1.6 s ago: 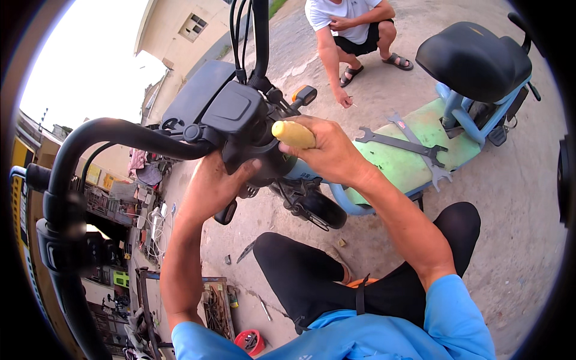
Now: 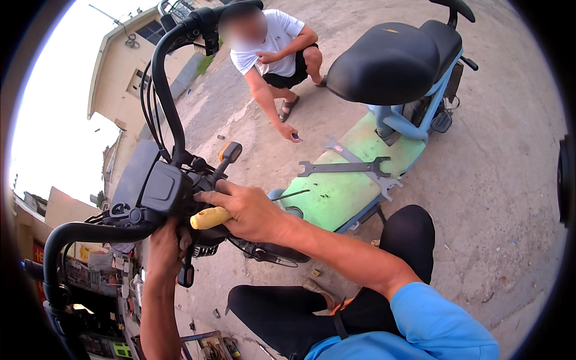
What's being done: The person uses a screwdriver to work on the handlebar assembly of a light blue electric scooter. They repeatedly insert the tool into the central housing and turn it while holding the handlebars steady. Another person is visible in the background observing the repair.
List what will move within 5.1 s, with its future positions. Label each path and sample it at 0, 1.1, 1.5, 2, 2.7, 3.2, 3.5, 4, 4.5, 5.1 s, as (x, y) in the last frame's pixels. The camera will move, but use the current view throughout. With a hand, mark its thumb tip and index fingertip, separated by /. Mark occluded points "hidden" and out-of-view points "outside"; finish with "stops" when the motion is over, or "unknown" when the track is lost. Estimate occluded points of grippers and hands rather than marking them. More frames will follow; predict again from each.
yellow-handled screwdriver: (216, 216) (203, 209) (206, 205) (209, 200) (225, 181) (219, 189) (219, 205) (214, 212) (217, 201) (217, 193)
left hand: (174, 209)/(182, 225) (166, 223)/(169, 224) (169, 222)/(165, 220) (168, 224)/(170, 220) (173, 218)/(179, 223) (177, 212)/(180, 211) (180, 212)/(182, 210) (180, 213)/(184, 212) (177, 214)/(178, 205) (176, 214)/(175, 207)
right hand: (220, 215)/(200, 197) (203, 217)/(201, 191) (205, 213)/(201, 189) (205, 208)/(202, 188) (208, 197)/(205, 188) (210, 200)/(205, 185) (225, 203)/(202, 193) (223, 198)/(204, 194) (222, 195)/(202, 190) (217, 195)/(200, 189)

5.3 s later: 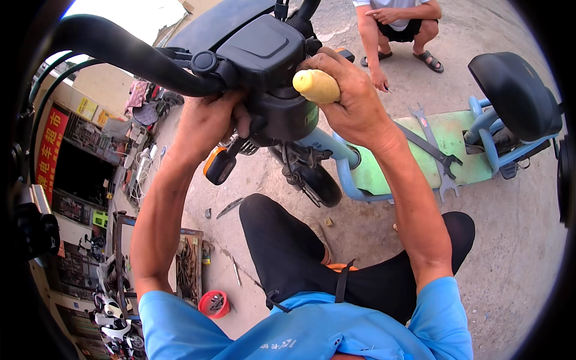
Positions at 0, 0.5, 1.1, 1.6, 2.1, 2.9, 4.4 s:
yellow-handled screwdriver: (320, 86) (322, 84) (326, 81) (327, 81) (342, 76) (336, 87) (326, 104)
black scooter handlebar assembly: (263, 51) (263, 51) (269, 49) (274, 51) (284, 50) (270, 51) (259, 54)
left hand: (244, 90)/(247, 81) (244, 83)/(250, 83) (251, 78)/(252, 78) (247, 74)/(246, 82) (247, 82)/(251, 76) (268, 82)/(267, 62) (257, 82)/(263, 71)
right hand: (318, 93)/(301, 69) (316, 91)/(303, 70) (308, 85)/(308, 72) (307, 84)/(311, 70) (323, 79)/(325, 65) (312, 94)/(315, 73) (303, 110)/(302, 72)

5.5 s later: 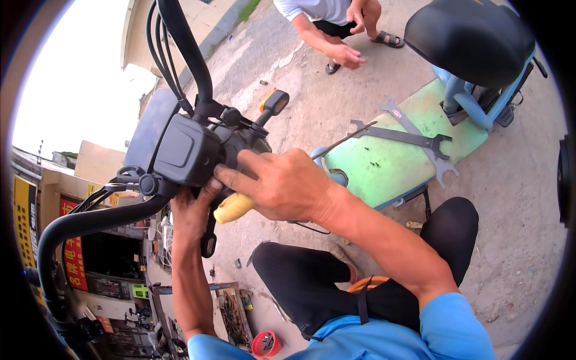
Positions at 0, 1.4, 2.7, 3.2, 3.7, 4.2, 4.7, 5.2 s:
yellow-handled screwdriver: (241, 202) (222, 200) (274, 134) (265, 140) (267, 134) (274, 133) (281, 133) (329, 129)
black scooter handlebar assembly: (186, 153) (183, 155) (235, 111) (225, 118) (225, 115) (219, 102) (236, 105) (215, 125)
left hand: (221, 179)/(206, 156) (204, 182)/(191, 159) (227, 146)/(219, 121) (224, 143)/(215, 122) (227, 149)/(213, 127) (233, 151)/(220, 127) (232, 153)/(223, 136) (182, 168)/(185, 156)
right hand: (247, 187)/(228, 172) (236, 187)/(230, 176) (252, 149)/(256, 131) (248, 150)/(250, 132) (252, 148)/(254, 132) (264, 143)/(262, 120) (265, 142)/(263, 128) (308, 134)/(310, 128)

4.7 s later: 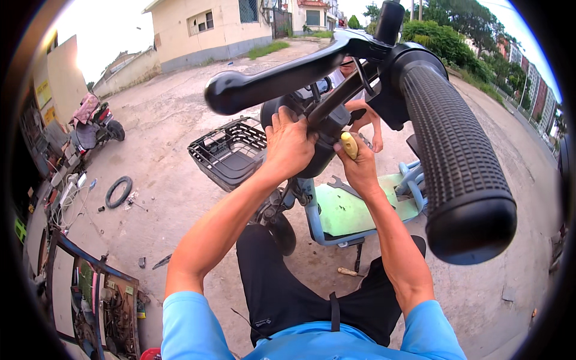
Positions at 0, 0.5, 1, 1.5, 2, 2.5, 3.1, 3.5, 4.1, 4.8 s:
yellow-handled screwdriver: (350, 146) (367, 159) (399, 179) (437, 216) (405, 214) (383, 225) (364, 224) (366, 219) (356, 222) (371, 217)
black scooter handlebar assembly: (331, 115) (330, 115) (340, 115) (340, 117) (334, 112) (330, 115) (320, 111) stops
left hand: (314, 136)/(309, 123) (279, 116)/(278, 112) (279, 131)/(293, 133) (283, 145)/(283, 131) (280, 193)/(271, 183) (320, 186)/(321, 179) (305, 162)/(314, 168) (301, 160)/(309, 165) (307, 162)/(308, 169) (267, 201)/(259, 197)
right hand: (336, 145)/(338, 138) (352, 157)/(353, 155) (383, 174)/(381, 174) (452, 199)/(476, 180) (432, 228)/(439, 227) (397, 232)/(404, 234) (382, 251)/(391, 244) (386, 245)/(395, 235) (383, 247)/(382, 237) (398, 242)/(400, 231)

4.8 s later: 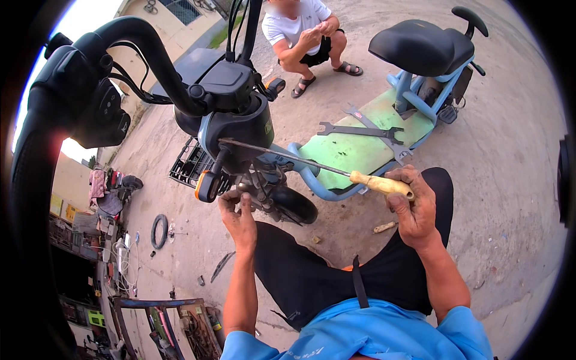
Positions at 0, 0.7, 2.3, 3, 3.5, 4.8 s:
yellow-handled screwdriver: (342, 173) (343, 170) (342, 171) (342, 170) (343, 171) (380, 159)
left hand: (245, 192)/(238, 191) (239, 174)/(202, 143) (176, 101)/(202, 90) (179, 102)/(205, 91) (179, 102)/(206, 91) (181, 118)/(180, 115)
right hand: (390, 194)/(393, 175) (393, 185)/(394, 171) (394, 184)/(385, 177) (394, 185)/(387, 171) (396, 181)/(387, 175) (436, 168)/(419, 165)

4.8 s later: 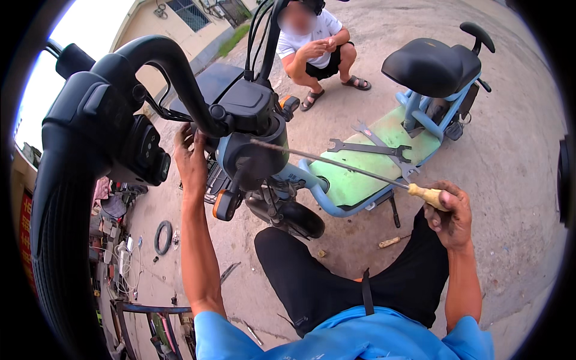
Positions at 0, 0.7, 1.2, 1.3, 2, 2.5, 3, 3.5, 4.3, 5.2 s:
yellow-handled screwdriver: (392, 182) (335, 110) (320, 117) (318, 115) (395, 103) (341, 57) (344, 58) (345, 69) (382, 136) (353, 59)
left hand: (197, 132)/(195, 128) (273, 158)/(261, 141) (272, 159)/(263, 137) (269, 158)/(262, 136) (250, 156)/(230, 139) (252, 162)/(235, 140) (257, 161)/(238, 140) (256, 162)/(241, 136) (263, 159)/(244, 135) (265, 157)/(251, 132)
right hand: (443, 192)/(427, 188) (340, 126)/(332, 123) (316, 129)/(314, 130) (315, 128)/(312, 129) (408, 104)/(415, 100) (383, 50)/(383, 38) (368, 42)/(376, 35) (377, 56)/(372, 43) (404, 144)/(402, 130) (373, 51)/(369, 41)

